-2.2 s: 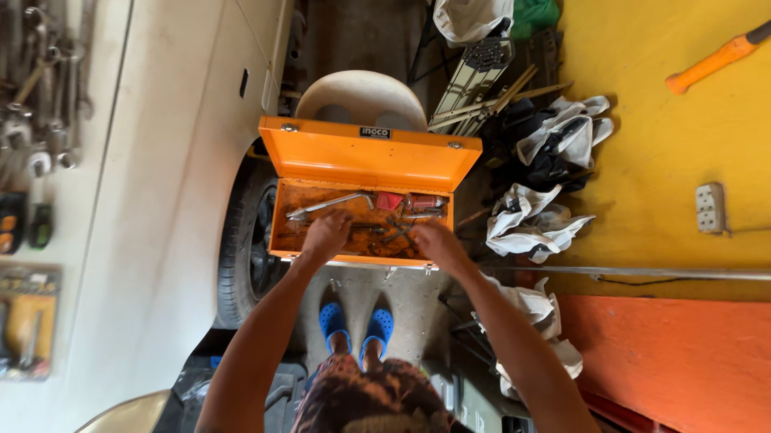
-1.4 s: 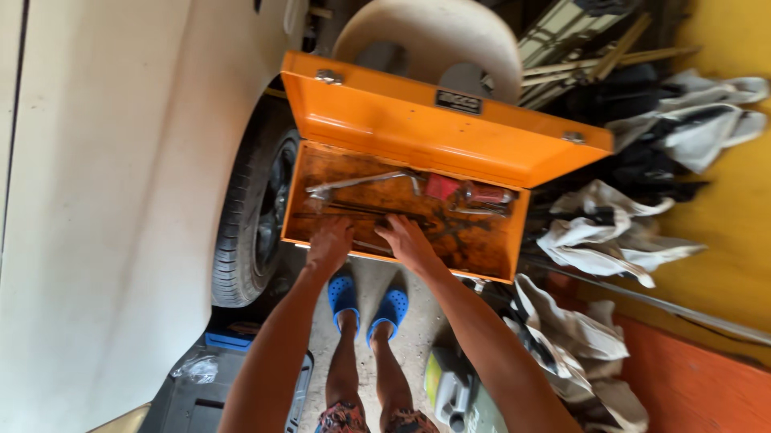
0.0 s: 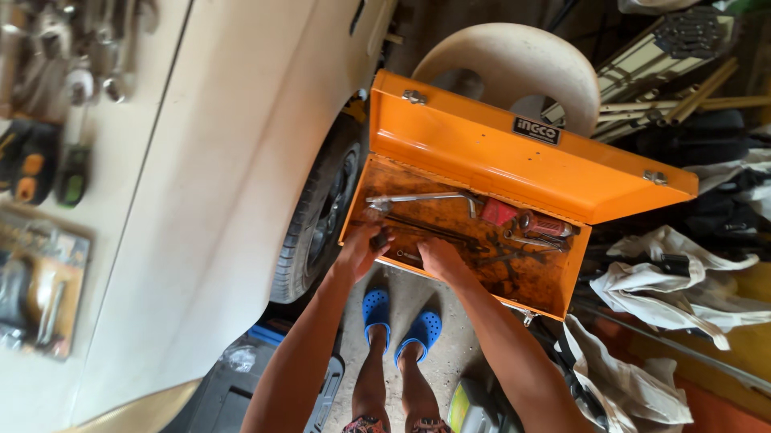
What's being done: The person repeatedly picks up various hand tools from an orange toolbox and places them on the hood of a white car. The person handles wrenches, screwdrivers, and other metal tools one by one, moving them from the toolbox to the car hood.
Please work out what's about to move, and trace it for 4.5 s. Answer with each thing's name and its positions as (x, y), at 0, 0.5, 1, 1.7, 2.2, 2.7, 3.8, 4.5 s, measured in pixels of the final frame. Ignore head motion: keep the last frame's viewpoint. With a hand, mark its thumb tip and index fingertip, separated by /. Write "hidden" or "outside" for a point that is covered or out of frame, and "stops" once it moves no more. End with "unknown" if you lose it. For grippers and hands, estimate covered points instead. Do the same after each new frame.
small silver combination wrench: (411, 256) (401, 233) (276, 176) (113, 92) (114, 89) (114, 94) hidden hidden
small dark metal piece: (381, 239) (361, 232) (258, 173) outside (16, 117) (19, 119) hidden hidden
left hand: (376, 228)/(383, 224) (350, 232)/(360, 217) (272, 170)/(277, 150) outside/(31, 112) (13, 111)/(38, 112) (31, 113)/(28, 100) (27, 82)/(12, 66) (352, 91)/(375, 75)
right hand: (426, 255)/(424, 253) (400, 233)/(402, 229) (268, 178)/(274, 169) (114, 93)/(122, 85) (109, 77)/(126, 72) (118, 85)/(117, 75) (125, 73)/(128, 60) (373, 117)/(368, 81)

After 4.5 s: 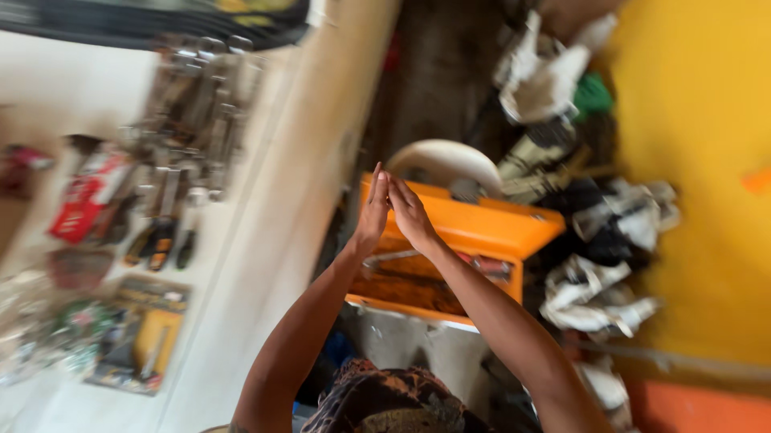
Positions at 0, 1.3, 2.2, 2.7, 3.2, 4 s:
slim gray metal wrench: hidden hidden (462, 287) (478, 267) (491, 256) (460, 239)
left hand: (380, 178)/(384, 172) (438, 290)/(436, 288) (437, 291)/(439, 286) (469, 261)/(468, 260) (471, 260)/(467, 245) (442, 245)/(434, 229)
right hand: (392, 187)/(385, 174) (477, 295)/(473, 289) (481, 294)/(479, 288) (487, 278)/(483, 273) (518, 264)/(515, 250) (484, 248)/(482, 231)

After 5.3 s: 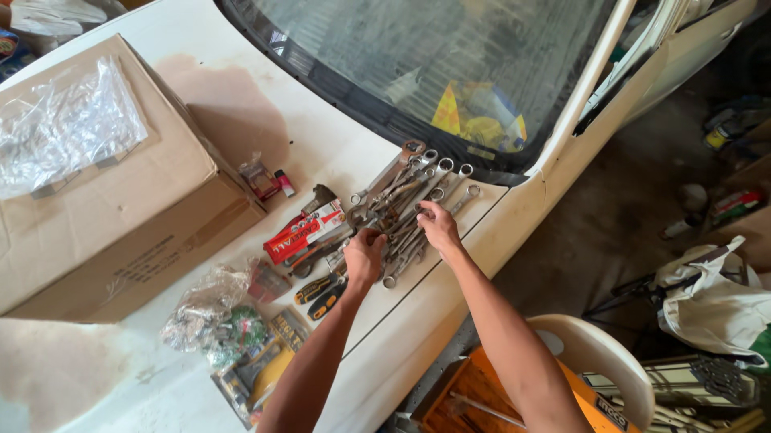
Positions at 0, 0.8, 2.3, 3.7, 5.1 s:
left hand: (383, 235)/(378, 232) (389, 229)/(379, 221) outside outside (526, 425)/(523, 405)
right hand: (419, 218)/(420, 205) (438, 232)/(441, 215) outside outside outside/(584, 425)

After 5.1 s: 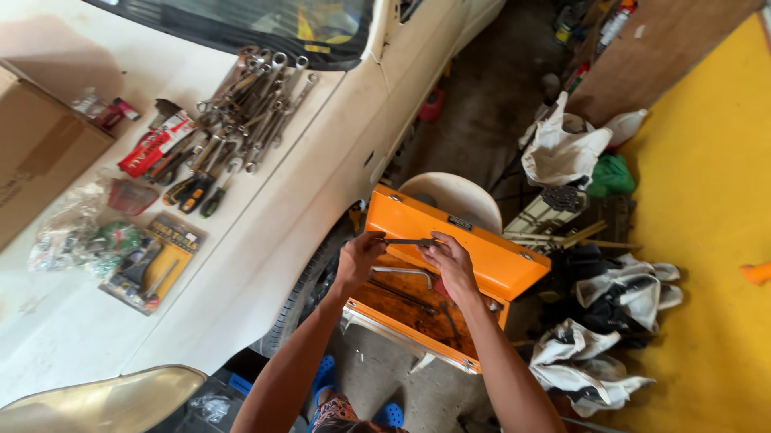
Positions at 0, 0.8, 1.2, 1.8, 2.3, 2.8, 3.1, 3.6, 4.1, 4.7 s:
gray steel combination wrench: (406, 242) (278, 150) (270, 131) (274, 129) hidden hidden hidden hidden hidden hidden
left hand: (382, 244)/(381, 234) (263, 168)/(259, 162) (259, 149)/(255, 145) (263, 148)/(254, 143) (319, 146)/(325, 143) (435, 235)/(429, 218) (454, 255)/(448, 237) (454, 281)/(451, 279) (443, 306)/(440, 299) (447, 308)/(441, 306)
right hand: (433, 249)/(431, 235) (310, 145)/(313, 140) (293, 123)/(293, 116) (295, 132)/(299, 118) (383, 159)/(372, 157) (489, 268)/(497, 258) (515, 305)/(529, 293) (506, 322)/(514, 312) (468, 329)/(467, 321) (469, 332)/(467, 328)

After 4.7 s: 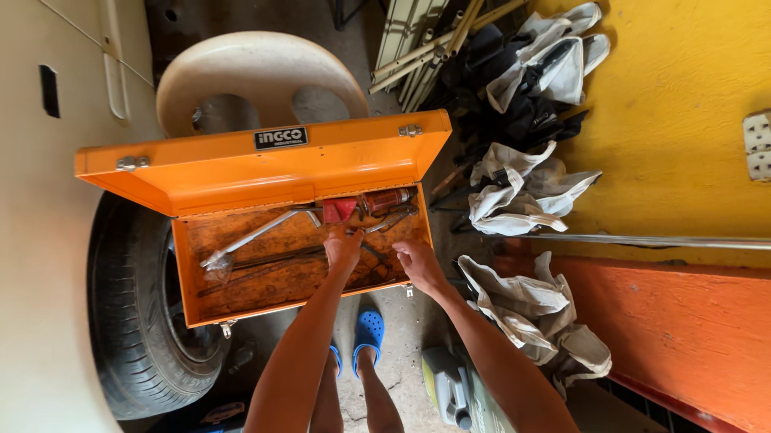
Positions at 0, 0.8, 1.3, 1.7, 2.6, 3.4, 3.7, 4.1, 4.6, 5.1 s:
shiny ring spanner: (379, 225) (338, 269) (220, 324) outside outside outside hidden hidden hidden hidden
left hand: (361, 229)/(352, 228) (292, 273)/(292, 269) (171, 372)/(162, 333) outside outside outside outside (40, 334)/(31, 316) (306, 283)/(299, 273) (322, 267)/(318, 258)
right hand: (400, 252)/(396, 245) (388, 257)/(387, 232) (293, 289)/(279, 258) outside outside outside outside (158, 274)/(145, 262) (397, 255)/(395, 247) (378, 253)/(386, 251)

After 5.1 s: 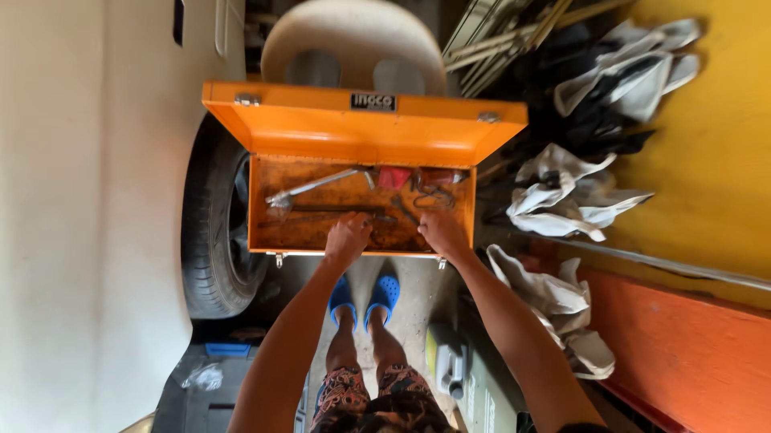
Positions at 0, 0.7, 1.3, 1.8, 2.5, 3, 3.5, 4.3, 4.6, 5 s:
dark flat metal tool: (406, 210) (406, 215) (364, 226) (235, 236) outside outside outside hidden hidden hidden
left hand: (369, 230)/(367, 221) (367, 230)/(366, 223) (343, 254)/(332, 229) (178, 309)/(153, 276) outside outside outside (160, 221)/(159, 207) (287, 228)/(288, 213) (315, 240)/(312, 233)
right hand: (418, 229)/(424, 229) (414, 227)/(417, 225) (387, 232)/(392, 234) (257, 241)/(251, 236) outside outside outside (226, 182)/(224, 162) (374, 203)/(373, 187) (402, 227)/(407, 220)

